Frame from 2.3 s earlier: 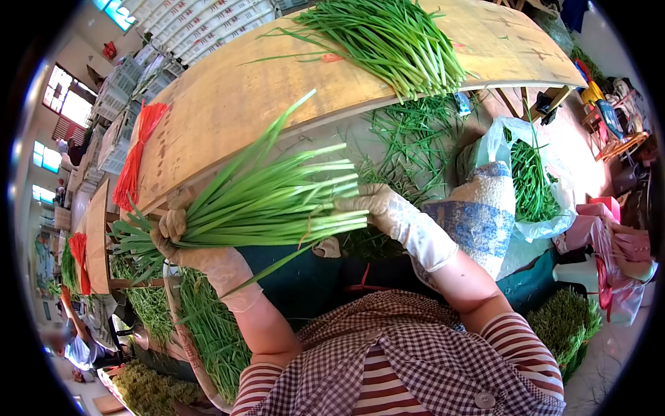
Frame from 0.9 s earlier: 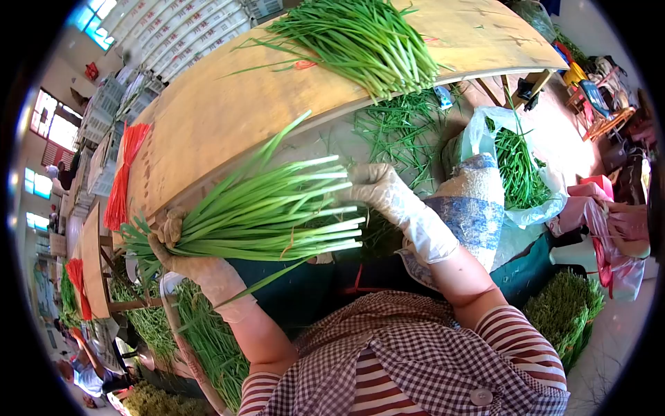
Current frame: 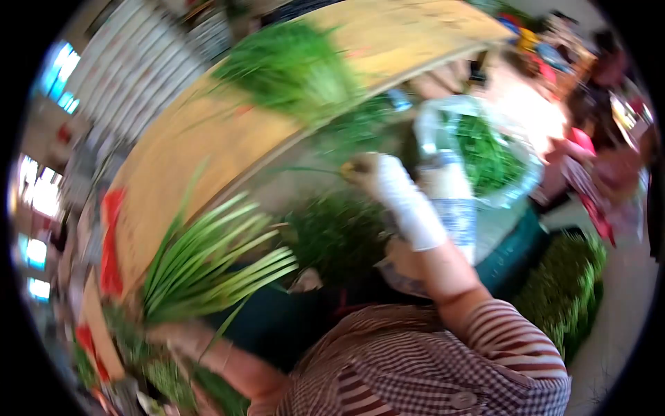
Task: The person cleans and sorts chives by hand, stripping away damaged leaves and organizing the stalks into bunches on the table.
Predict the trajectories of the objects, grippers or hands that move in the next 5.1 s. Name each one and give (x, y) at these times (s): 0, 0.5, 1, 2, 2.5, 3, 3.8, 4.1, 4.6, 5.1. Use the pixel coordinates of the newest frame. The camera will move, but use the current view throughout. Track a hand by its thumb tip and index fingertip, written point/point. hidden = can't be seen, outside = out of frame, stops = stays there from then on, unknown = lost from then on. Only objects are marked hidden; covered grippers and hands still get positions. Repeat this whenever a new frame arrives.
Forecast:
bunch of green chives: (199, 272) (222, 272) (219, 273) (212, 277) (225, 279) (203, 285) (213, 281) (216, 276) (222, 267) (218, 264)
left hand: (135, 311)/(134, 292) (135, 298)/(151, 309) (133, 299)/(151, 312) (131, 308)/(147, 318) (145, 292)/(158, 301) (131, 317)/(144, 325) (135, 315)/(150, 322) (140, 305)/(156, 316) (143, 296)/(159, 307) (143, 303)/(157, 312)
right hand: (344, 181)/(347, 174) (298, 252)/(287, 239) (303, 269)/(288, 254) (291, 231)/(279, 223) (287, 260)/(264, 255) (340, 169)/(340, 162) (323, 195)/(321, 179) (298, 226)/(294, 222) (284, 241)/(278, 223) (282, 248)/(277, 237)

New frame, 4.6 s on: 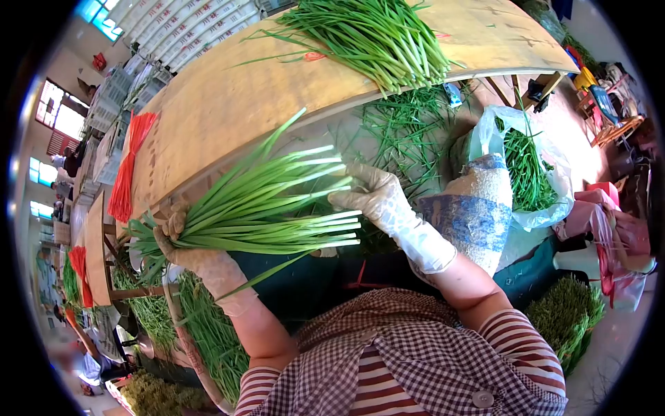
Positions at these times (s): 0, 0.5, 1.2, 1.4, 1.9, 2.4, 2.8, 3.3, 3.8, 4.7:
bunch of green chives: (253, 211) (249, 208) (270, 239) (283, 235) (257, 236) (267, 233) (252, 235) (247, 263) (250, 255) (242, 247)
left hand: (157, 224)/(172, 240) (154, 231)/(168, 244) (158, 253)/(143, 226) (140, 259)/(150, 239) (143, 242)/(162, 247) (160, 237)/(172, 242) (140, 260)/(152, 261) (146, 311)/(149, 296) (147, 309)/(153, 294) (126, 269)/(144, 273)
right hand: (333, 197)/(330, 178) (329, 204)/(325, 192) (348, 190)/(341, 151) (346, 196)/(340, 169) (351, 207)/(335, 189) (338, 182)/(332, 182) (374, 161)/(364, 168) (362, 173)/(355, 170) (354, 179)/(347, 178) (340, 211)/(333, 204)

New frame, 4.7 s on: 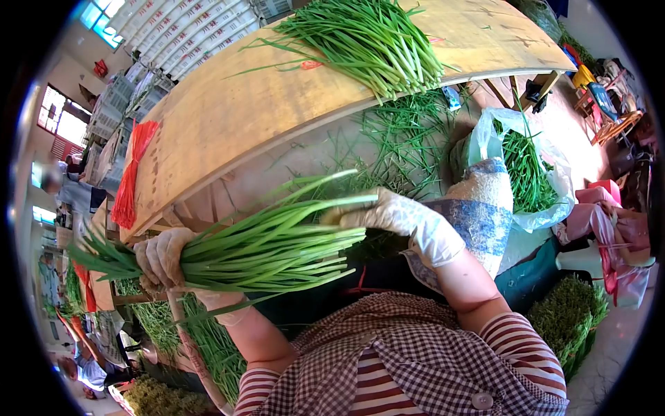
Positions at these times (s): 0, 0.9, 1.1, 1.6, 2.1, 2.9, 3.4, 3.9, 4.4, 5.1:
bunch of green chives: (249, 255) (248, 251) (248, 252) (228, 265) (242, 262) (234, 262) (205, 271) (206, 277) (204, 278) (177, 109)
left hand: (136, 277)/(154, 281) (147, 288)/(160, 286) (141, 291)/(152, 291) (126, 315)/(140, 313) (139, 265)/(150, 275) (135, 264)/(147, 273) (128, 269)/(141, 275) (128, 273)/(140, 279) (117, 292)/(129, 294) (137, 91)/(145, 90)
right hand: (344, 219)/(336, 212) (348, 217)/(344, 207) (362, 208)/(360, 200) (347, 218)/(333, 205) (340, 211)/(327, 197) (332, 223)/(320, 202) (326, 224)/(319, 207) (326, 231)/(321, 222) (374, 186)/(371, 175) (211, 162)/(218, 140)

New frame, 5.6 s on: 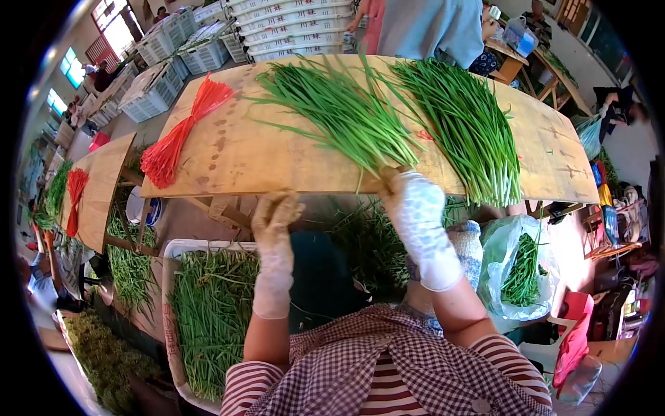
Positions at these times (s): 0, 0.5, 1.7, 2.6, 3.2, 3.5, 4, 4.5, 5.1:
fanned bunch of green chives: hidden (312, 167) (306, 167) (324, 171) (302, 167) (289, 173) (318, 168) (323, 167) (303, 168)
left hand: (285, 198)/(283, 190) (325, 185)/(333, 184) (334, 185)/(334, 182) (348, 185)/(353, 184) (311, 172)/(322, 172) (315, 189)/(324, 191) (350, 197)/(354, 196) (348, 191)/(353, 188) (330, 195)/(338, 198)
right hand: (385, 184)/(392, 174) (345, 212)/(355, 207) (351, 184)/(364, 185) (371, 204)/(367, 204) (381, 257)/(386, 253) (386, 228)/(387, 224) (384, 183)/(394, 170) (376, 201)/(379, 195) (355, 213)/(355, 210)

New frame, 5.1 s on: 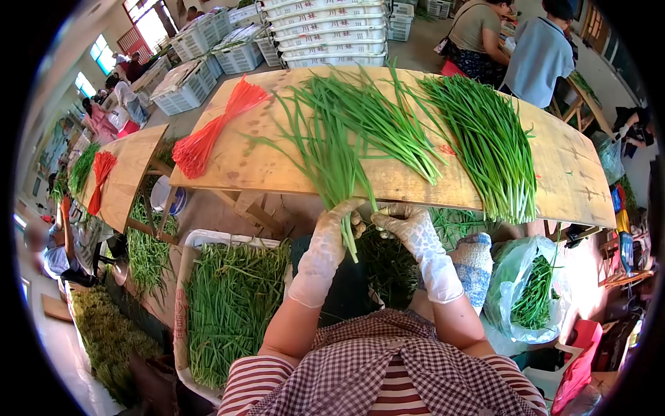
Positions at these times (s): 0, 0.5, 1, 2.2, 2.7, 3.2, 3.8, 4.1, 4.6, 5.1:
fanned bunch of green chives: (330, 172) (335, 164) (342, 152) (334, 149) (336, 149) (334, 155) (332, 162) (335, 161) (313, 149) (317, 156)
left hand: (354, 199)/(361, 203) (379, 207)/(383, 204) (381, 191)/(391, 188) (381, 194)/(384, 188) (361, 195)/(367, 201) (364, 196)/(373, 192) (363, 194)/(369, 190) (363, 201)/(368, 200) (339, 182)/(345, 177) (372, 200)/(376, 199)
right hand: (375, 218)/(376, 216) (388, 228)/(390, 225) (385, 227)/(391, 194) (399, 210)/(399, 197) (429, 165)/(438, 162) (413, 188)/(424, 186) (386, 211)/(402, 207) (376, 208)/(381, 209) (409, 252)/(414, 247) (403, 194)/(414, 193)

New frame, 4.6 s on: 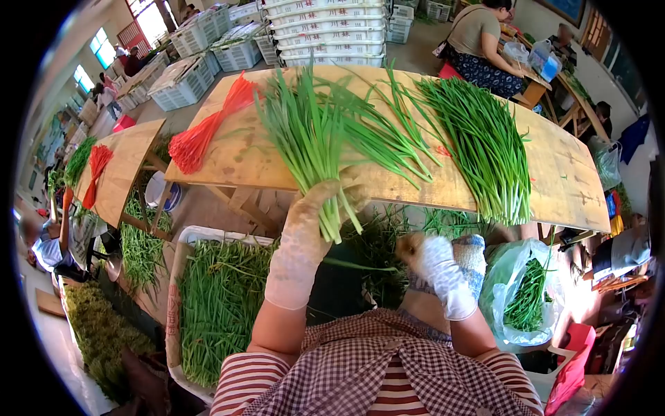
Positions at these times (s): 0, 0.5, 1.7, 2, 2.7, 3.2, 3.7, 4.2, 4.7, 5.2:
fanned bunch of green chives: (312, 146) (314, 154) (322, 152) (320, 158) (305, 161) (296, 156) (316, 162) (324, 158) (333, 160) (312, 152)
left hand: (337, 179)/(342, 174) (367, 198)/(371, 197) (365, 194)/(366, 196) (365, 194)/(370, 193) (370, 207)/(363, 200) (359, 199)/(357, 192) (376, 214)/(378, 210) (378, 215)/(388, 213) (378, 201)/(383, 198) (363, 198)/(366, 198)
right hand: (403, 251)/(408, 246) (398, 193)/(409, 192) (424, 168)/(433, 162) (404, 197)/(413, 192) (380, 217)/(384, 213) (415, 265)/(424, 266) (392, 219)/(390, 211) (374, 238)/(383, 213) (378, 239)/(384, 206) (417, 175)/(425, 170)

